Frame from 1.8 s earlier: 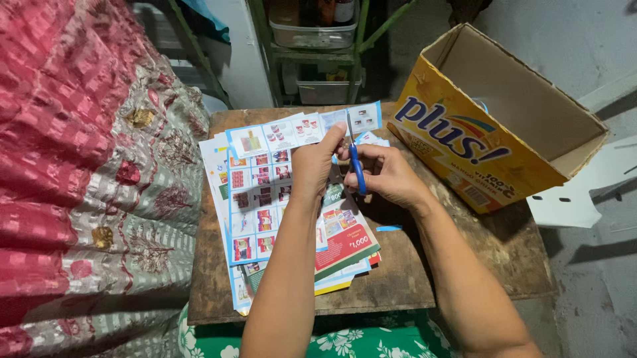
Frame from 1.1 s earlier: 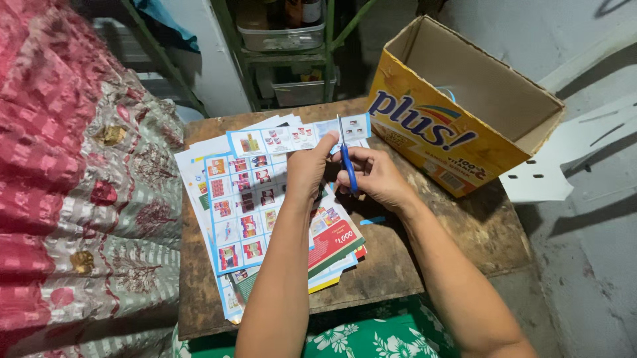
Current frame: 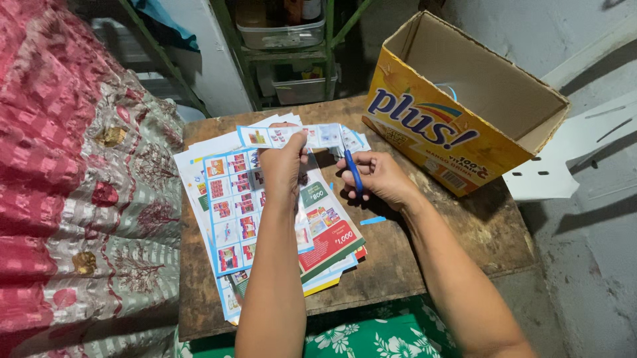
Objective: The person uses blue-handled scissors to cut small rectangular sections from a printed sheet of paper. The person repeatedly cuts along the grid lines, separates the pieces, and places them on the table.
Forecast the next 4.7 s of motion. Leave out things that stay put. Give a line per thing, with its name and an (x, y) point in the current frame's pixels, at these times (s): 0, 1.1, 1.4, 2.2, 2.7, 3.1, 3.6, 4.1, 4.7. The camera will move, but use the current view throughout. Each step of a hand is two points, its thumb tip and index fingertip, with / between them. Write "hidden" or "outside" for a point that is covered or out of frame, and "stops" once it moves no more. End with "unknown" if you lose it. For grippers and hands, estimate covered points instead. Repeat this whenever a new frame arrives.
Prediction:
printed paper strip: (294, 136) (308, 133) (309, 133) (309, 135) (318, 134) (318, 133) (306, 136) (321, 124) (325, 129)
left hand: (303, 131)/(297, 130) (317, 128)/(310, 128) (319, 128)/(312, 130) (318, 128)/(312, 130) (327, 131)/(321, 132) (304, 126)/(301, 127) (296, 132)/(291, 129) (311, 124)/(305, 125) (317, 125)/(312, 128)

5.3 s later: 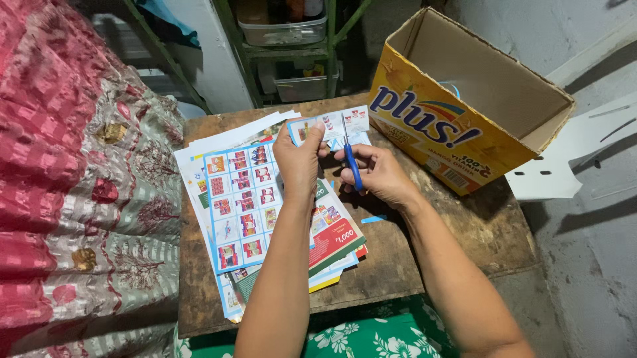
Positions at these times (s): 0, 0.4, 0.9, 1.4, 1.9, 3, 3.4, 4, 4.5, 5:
blue-handled scissors: (349, 156) (352, 153) (353, 152) (353, 155) (352, 156) (347, 156) (347, 155) (352, 152) (351, 153) (366, 147)
printed paper strip: (327, 125) (333, 127) (333, 129) (333, 133) (313, 116) (340, 124) (339, 123) (345, 130) (343, 132) (339, 137)
left hand: (319, 122)/(314, 126) (325, 125)/(320, 125) (312, 125)/(311, 130) (309, 130)/(309, 132) (296, 123)/(295, 123) (323, 123)/(323, 123) (324, 125)/(324, 123) (311, 120)/(320, 131) (317, 133)/(320, 136) (322, 137)/(323, 141)
right hand: (341, 176)/(338, 158) (343, 172)/(340, 156) (345, 170)/(343, 158) (347, 169)/(345, 163) (342, 173)/(339, 158) (338, 177)/(336, 160) (340, 175)/(336, 160) (343, 171)/(341, 157) (344, 170)/(342, 159) (355, 161)/(356, 148)

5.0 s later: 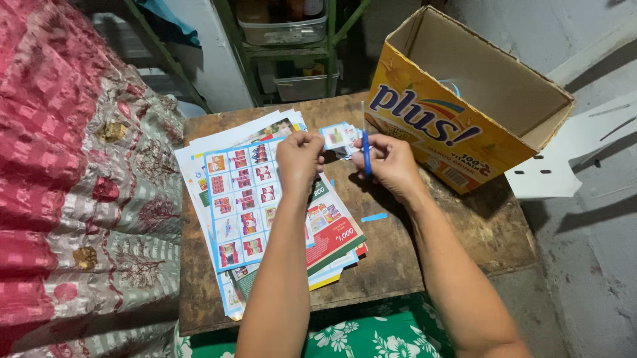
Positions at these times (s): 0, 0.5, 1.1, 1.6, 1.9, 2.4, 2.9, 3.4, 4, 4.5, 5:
blue-handled scissors: (365, 146) (365, 147) (331, 168) (333, 167) (331, 170) (379, 129) (360, 140) (339, 168) (336, 166) stops
blue-grid printed sheet: (254, 204) (254, 204) (255, 208) (270, 208) (282, 190) (315, 114) (272, 85) (246, 79) (265, 84) stops
left hand: (321, 137)/(322, 140) (315, 136)/(313, 136) (281, 169)/(265, 141) (282, 159)/(271, 149) (288, 140)/(270, 120) (288, 126)/(242, 104) (264, 120)/(258, 112) (246, 116)/(234, 105) (259, 116)/(254, 112) stops
right hand: (353, 160)/(355, 147) (352, 160)/(355, 147) (322, 194)/(318, 167) (320, 192)/(320, 168) (323, 192)/(324, 172) (353, 149)/(365, 128) (342, 161)/(346, 141) (332, 192)/(325, 167) stops

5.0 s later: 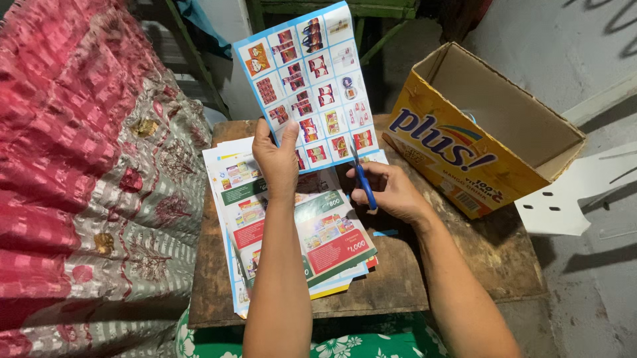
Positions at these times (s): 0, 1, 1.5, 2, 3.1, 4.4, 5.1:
blue-handled scissors: (360, 174) (366, 173) (368, 169) (374, 168) (374, 170) (379, 172) (384, 170)
blue-grid printed sheet: (308, 92) (321, 94) (326, 94) (335, 99) (334, 127) (343, 135) (348, 140)
left hand: (294, 121)/(290, 117) (303, 124)/(299, 118) (308, 125)/(302, 115) (320, 125)/(314, 118) (315, 127)/(309, 119) (328, 135)/(320, 114) (335, 139)/(329, 121)
right hand: (354, 197)/(350, 177) (357, 192)/(356, 175) (358, 185)/(358, 172) (361, 182)/(360, 165) (363, 186)/(360, 169) (367, 183)/(365, 165) (368, 179)/(367, 161)

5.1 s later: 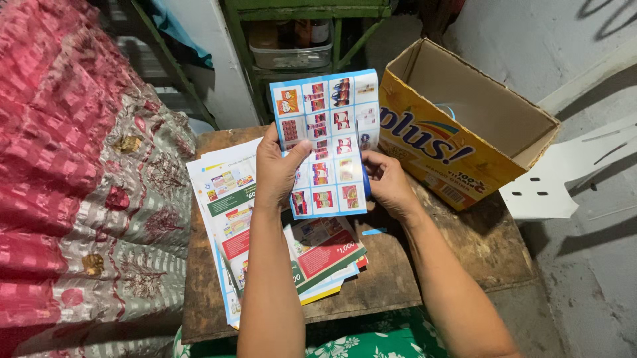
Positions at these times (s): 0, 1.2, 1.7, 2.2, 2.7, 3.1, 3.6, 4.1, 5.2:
blue-handled scissors: (363, 169) (350, 178) (347, 183) (346, 182) (349, 183) (349, 183) (349, 182) (348, 179) (354, 167)
blue-grid printed sheet: (324, 142) (314, 176) (310, 187) (315, 197) (320, 204) (322, 209) (323, 213) (322, 221) (284, 232)
left hand: (311, 143)/(303, 125) (294, 128)/(265, 104) (312, 119)/(306, 122) (318, 127)/(313, 130) (324, 134)/(318, 138) (325, 139)/(321, 142) (329, 144)/(323, 148) (332, 150)/(328, 153) (294, 173)/(288, 168)
right hand: (349, 179)/(347, 161) (342, 192)/(337, 177) (339, 202)/(335, 185) (340, 201)/(333, 182) (340, 200)/(334, 182) (340, 201)/(335, 183) (339, 199)/(335, 184) (340, 201)/(336, 182) (345, 188)/(344, 173)

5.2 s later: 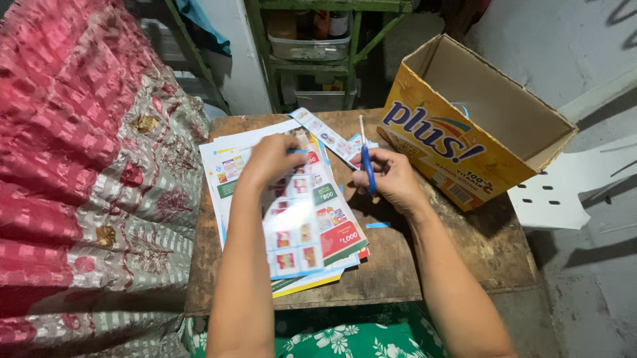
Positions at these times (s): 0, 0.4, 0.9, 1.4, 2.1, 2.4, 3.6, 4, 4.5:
blue-handled scissors: (365, 157) (376, 152) (384, 145) (387, 145) (398, 140) (403, 138) (389, 139) (399, 137) (411, 131)
blue-grid printed sheet: (292, 214) (271, 210) stops
printed paper strip with red end picture: (326, 136) (326, 136) (332, 137) (336, 122) (345, 123) (346, 124) (345, 135) (326, 133) (332, 138)
left hand: (305, 159)/(299, 154) (311, 152)/(312, 134) (333, 151)/(343, 129) (332, 134)/(334, 130) (341, 142)/(343, 132) (340, 144)/(342, 132) (363, 148)/(360, 141) (314, 131)/(311, 132) (314, 137)/(315, 138)
right hand: (354, 177)/(355, 163) (361, 169)/(364, 153) (369, 160)/(373, 147) (371, 158)/(375, 145) (397, 146)/(380, 135) (384, 152)/(386, 129) (372, 158)/(379, 135) (379, 154)/(390, 134) (388, 145)/(401, 125)

